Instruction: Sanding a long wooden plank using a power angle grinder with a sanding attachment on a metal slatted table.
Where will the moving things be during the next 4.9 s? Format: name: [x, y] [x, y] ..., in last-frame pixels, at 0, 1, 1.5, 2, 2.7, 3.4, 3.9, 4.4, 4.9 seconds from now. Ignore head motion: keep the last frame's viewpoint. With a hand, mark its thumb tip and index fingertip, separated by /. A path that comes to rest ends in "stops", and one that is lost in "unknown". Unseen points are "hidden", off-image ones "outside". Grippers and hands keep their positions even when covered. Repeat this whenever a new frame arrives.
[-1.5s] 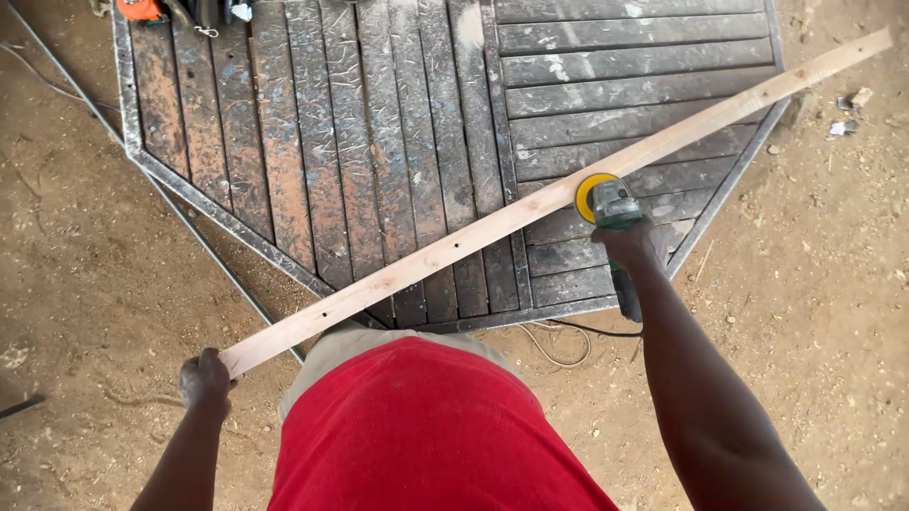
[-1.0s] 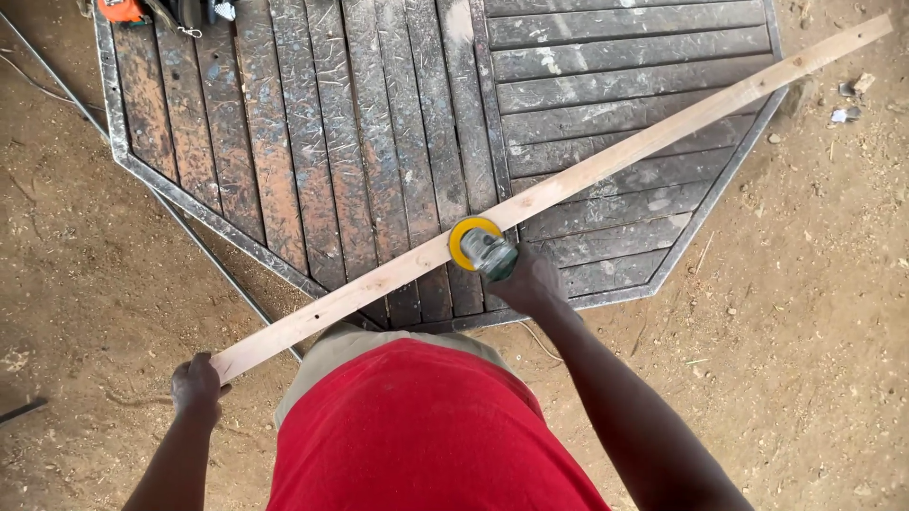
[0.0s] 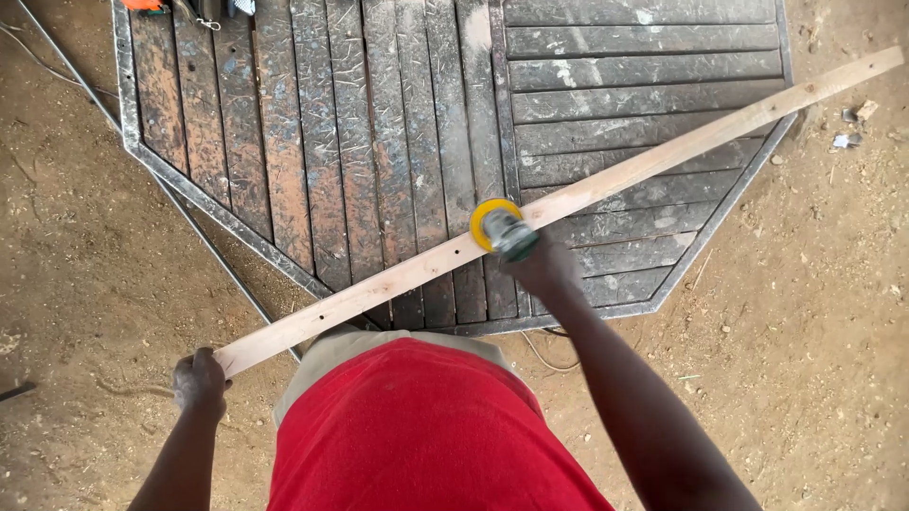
long pale wooden plank: [548, 209] [552, 206] [552, 212] [520, 228] [378, 297] [379, 295] [389, 290] stops
angle grinder with yellow sanding disc: [517, 244] [556, 240] [591, 321] [546, 361] [479, 360] [499, 293] [471, 282] [602, 225] [420, 308]
left hand: [205, 355]/[210, 358] [211, 350]/[216, 356] [417, 302]/[397, 249] [382, 312]/[372, 288] [243, 379]/[227, 353] [305, 333]/[291, 320] [310, 327]/[298, 317] stops
right hand: [502, 264]/[531, 243] [528, 264]/[565, 245] [553, 338]/[585, 331] [508, 375]/[543, 365] [438, 378]/[485, 363] [473, 311]/[514, 299] [449, 306]/[489, 281] [572, 246]/[607, 234] [401, 340]/[437, 306]

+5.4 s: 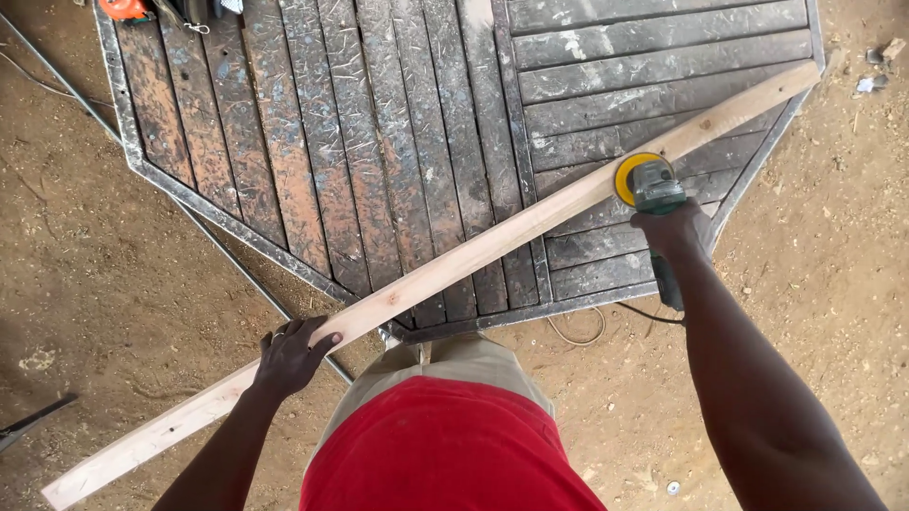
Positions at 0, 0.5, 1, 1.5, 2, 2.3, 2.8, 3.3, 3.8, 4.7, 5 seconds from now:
long pale wooden plank: [419, 285] [419, 283] [421, 284] [408, 291] [415, 287] [410, 289] [404, 291] [407, 292] [401, 296] [427, 282] [426, 284]
angle grinder with yellow sanding disc: [659, 199] [475, 312] [646, 208] [459, 310] [600, 240] [498, 265] [446, 293] [470, 289] [449, 315] [681, 261] [707, 281]
left hand: [339, 332]/[327, 317] [343, 333]/[328, 317] [342, 331]/[327, 319] [339, 332]/[326, 319] [337, 332]/[326, 321] [307, 316]/[312, 311] [255, 341]/[266, 349] [262, 348]/[273, 357] [261, 347]/[272, 357] [502, 257]/[497, 215] [504, 259]/[497, 227]
right hand: [635, 219]/[684, 203] [461, 338]/[490, 297] [614, 226]/[652, 217] [448, 342]/[476, 305] [572, 262]/[607, 251] [476, 294]/[515, 267] [429, 324]/[466, 287] [448, 318]/[491, 279] [427, 346]/[462, 304] [649, 276]/[673, 267] [677, 296]/[695, 289]

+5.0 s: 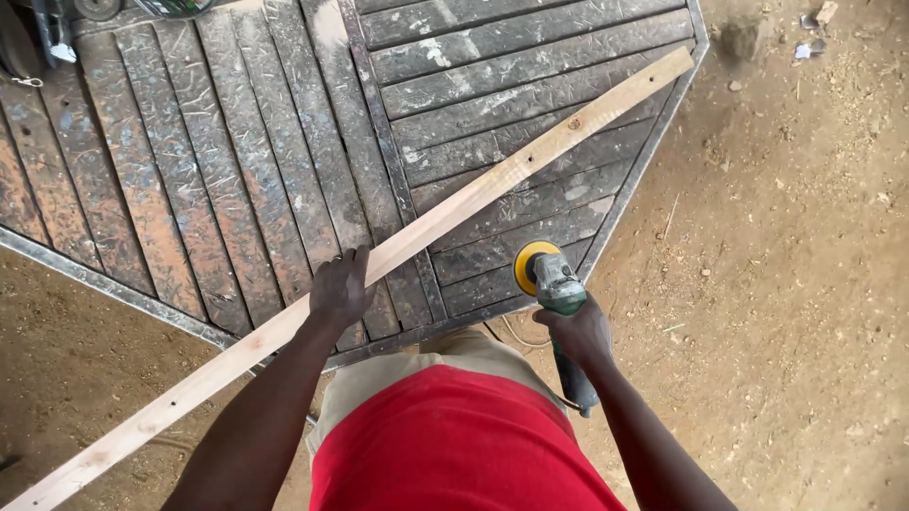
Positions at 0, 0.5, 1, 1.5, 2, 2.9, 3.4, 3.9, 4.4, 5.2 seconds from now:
long pale wooden plank: [284, 326] [228, 380] [219, 384] stops
angle grinder with yellow sanding disc: [562, 295] [599, 290] [578, 267] [432, 313] [534, 255] [575, 260] [474, 299] [503, 286] [525, 282] [459, 295]
left hand: [375, 288]/[363, 256] [329, 352]/[321, 314] [334, 355]/[322, 317] [328, 353]/[324, 318] stops
right hand: [528, 316]/[558, 304] [564, 310]/[597, 299] [547, 288]/[581, 275] [412, 343]/[448, 314] [506, 281]/[543, 269] [546, 281]/[584, 268] [450, 327]/[491, 301] [475, 316]/[515, 292] [501, 309]/[536, 289] [440, 324]/[476, 295]

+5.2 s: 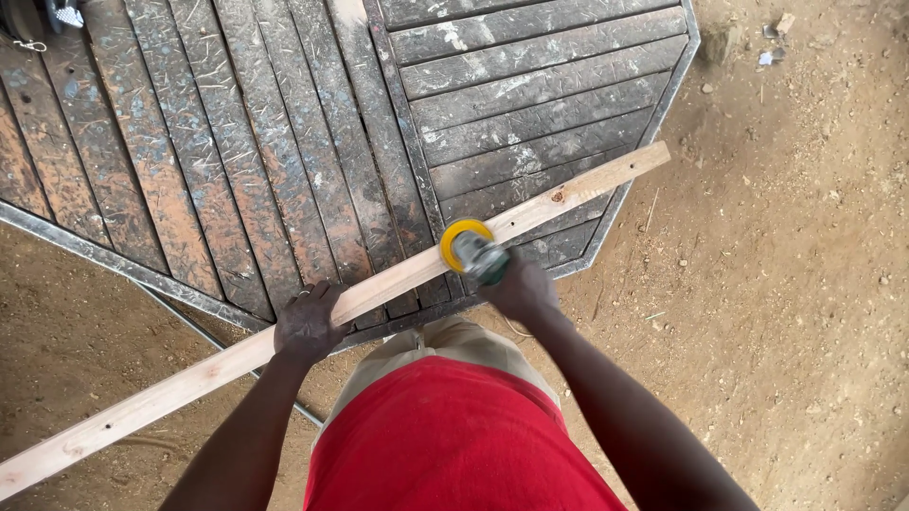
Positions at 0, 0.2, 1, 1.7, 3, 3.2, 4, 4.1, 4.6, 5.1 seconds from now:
long pale wooden plank: [241, 358] [242, 358] [238, 360] [234, 361] [253, 357] [255, 361] [310, 341] stops
angle grinder with yellow sanding disc: [489, 264] [596, 221] [559, 229] [445, 272] [674, 196] [699, 189] [726, 212] [721, 212] [668, 199] [692, 179]
left hand: [346, 325]/[344, 292] [347, 327]/[345, 292] [349, 326]/[346, 292] [347, 325]/[340, 294] [352, 330]/[347, 295] [363, 328]/[341, 289] [536, 241]/[514, 213] [536, 242]/[515, 213] [526, 241]/[507, 219] [526, 240]/[504, 219]
right hand: [472, 292]/[503, 265] [569, 244]/[603, 232] [537, 256]/[568, 239] [434, 302]/[464, 272] [648, 218]/[674, 207] [678, 209]/[705, 198] [699, 228]/[720, 225] [694, 230]/[717, 226] [650, 222]/[675, 211] [670, 200]/[692, 192]

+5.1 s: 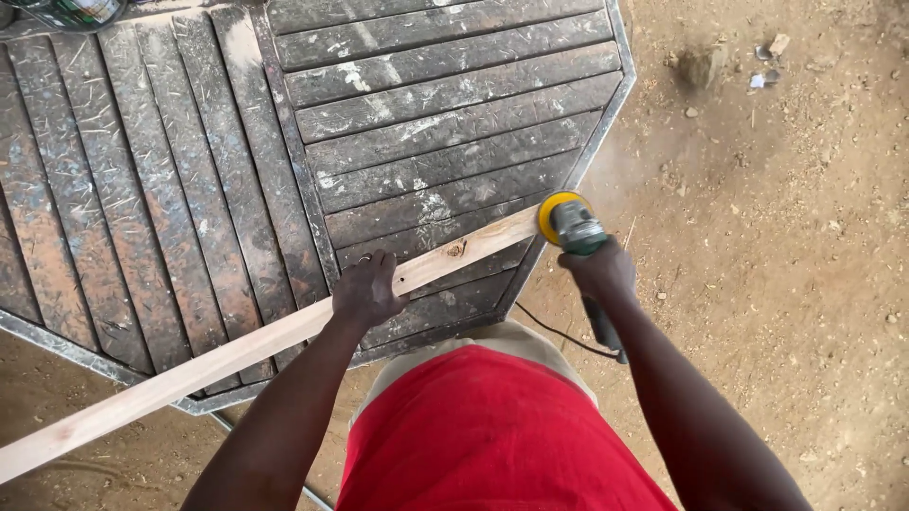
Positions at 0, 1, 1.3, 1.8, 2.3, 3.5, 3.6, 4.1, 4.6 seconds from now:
long pale wooden plank: [105, 417] [114, 431] [119, 430] [134, 434] [150, 421] [164, 414] [163, 415] [167, 414] [169, 411]
angle grinder with yellow sanding disc: [584, 240] [544, 237] [491, 246] [627, 199] [577, 199] [599, 181] [594, 181] [605, 171] [618, 178]
right hand: [557, 263]/[588, 252] [520, 265]/[558, 246] [473, 274]/[508, 246] [592, 221]/[621, 215] [549, 224]/[582, 207] [577, 205]/[609, 185] [570, 208]/[604, 187] [577, 199]/[609, 186] [584, 197]/[609, 194]

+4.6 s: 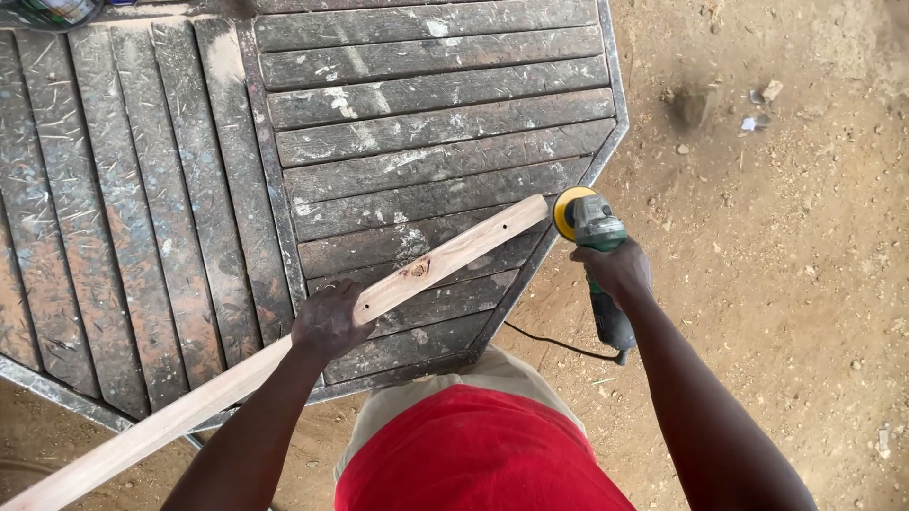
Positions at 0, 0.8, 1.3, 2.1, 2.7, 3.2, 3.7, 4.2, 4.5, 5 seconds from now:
long pale wooden plank: [108, 460] [116, 459] [112, 466] [125, 467] [113, 479] [97, 482] [57, 510] outside outside outside
angle grinder with yellow sanding disc: [601, 238] [498, 263] [563, 232] [539, 237] [543, 244] [531, 239] [440, 282] [465, 259] [365, 315] [462, 237]
left hand: [375, 323]/[359, 297] [376, 323]/[357, 300] [377, 322]/[358, 297] [377, 325]/[360, 300] [375, 321]/[359, 295] [374, 321]/[358, 294] [369, 328]/[355, 297] [277, 383]/[249, 355] [273, 379]/[247, 360] [269, 379]/[246, 357]
right hand: [565, 255]/[591, 251] [483, 295]/[511, 261] [540, 260]/[574, 237] [523, 267]/[553, 235] [525, 277]/[559, 245] [507, 273]/[544, 245] [424, 314]/[458, 278] [443, 296]/[482, 263] [349, 352]/[387, 305] [441, 274]/[477, 251]

